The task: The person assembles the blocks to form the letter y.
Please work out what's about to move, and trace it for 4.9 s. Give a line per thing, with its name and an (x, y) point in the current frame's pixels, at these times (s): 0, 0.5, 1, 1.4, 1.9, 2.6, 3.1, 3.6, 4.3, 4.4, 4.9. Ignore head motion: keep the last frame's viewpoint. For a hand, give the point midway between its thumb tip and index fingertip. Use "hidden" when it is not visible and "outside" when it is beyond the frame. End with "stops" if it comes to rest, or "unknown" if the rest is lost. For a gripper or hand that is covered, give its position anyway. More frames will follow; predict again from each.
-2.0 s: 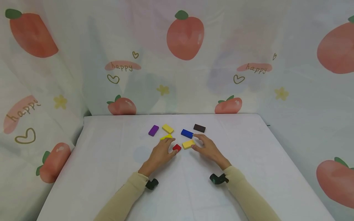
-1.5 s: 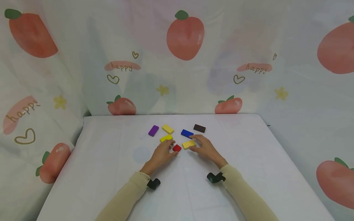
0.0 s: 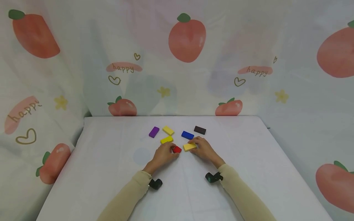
red block: (177, 150) (177, 151) (180, 154) (182, 157) stops
left hand: (184, 150) (184, 152) (187, 155) stops

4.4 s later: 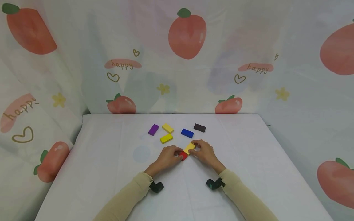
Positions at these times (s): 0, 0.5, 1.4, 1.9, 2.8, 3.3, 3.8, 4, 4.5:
right hand: (196, 146) (196, 146) (196, 146) (196, 146) (197, 145) (200, 139) (205, 132) (206, 130) (207, 129)

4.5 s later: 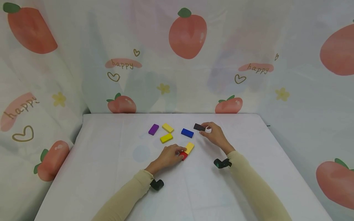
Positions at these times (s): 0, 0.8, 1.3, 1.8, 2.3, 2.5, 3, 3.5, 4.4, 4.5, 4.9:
dark brown block: (200, 128) (200, 127) (200, 127) (201, 127) (203, 127) (204, 126) (204, 128) (204, 131) (202, 138) stops
right hand: (207, 128) (207, 126) (205, 126) (207, 127) (209, 126) (209, 126) (210, 127) (209, 130) (207, 137) stops

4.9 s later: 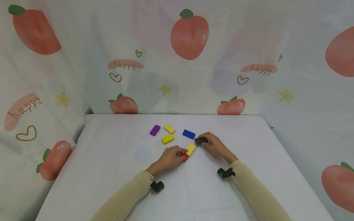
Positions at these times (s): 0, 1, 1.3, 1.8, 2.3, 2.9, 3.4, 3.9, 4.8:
right hand: (206, 140) (204, 141) (207, 138) (206, 140) (205, 139) (204, 139) (204, 139) (204, 139) (206, 131)

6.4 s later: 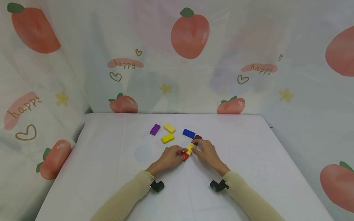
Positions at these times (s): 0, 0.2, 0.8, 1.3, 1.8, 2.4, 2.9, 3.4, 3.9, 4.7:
left hand: (192, 153) (192, 153) (192, 153) (191, 153) (190, 152) (190, 152) (188, 147) (185, 136) (188, 131) (193, 130)
right hand: (198, 145) (198, 147) (195, 150) stops

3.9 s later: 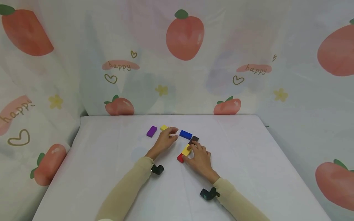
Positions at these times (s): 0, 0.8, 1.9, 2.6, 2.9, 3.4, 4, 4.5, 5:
blue block: (186, 134) (186, 135) (182, 134) (177, 135) (175, 137) (173, 141) (170, 149) (170, 152) (171, 152)
left hand: (184, 132) (190, 131) (190, 134) (184, 135) (182, 137) (180, 141) (178, 149) (177, 153) (178, 152)

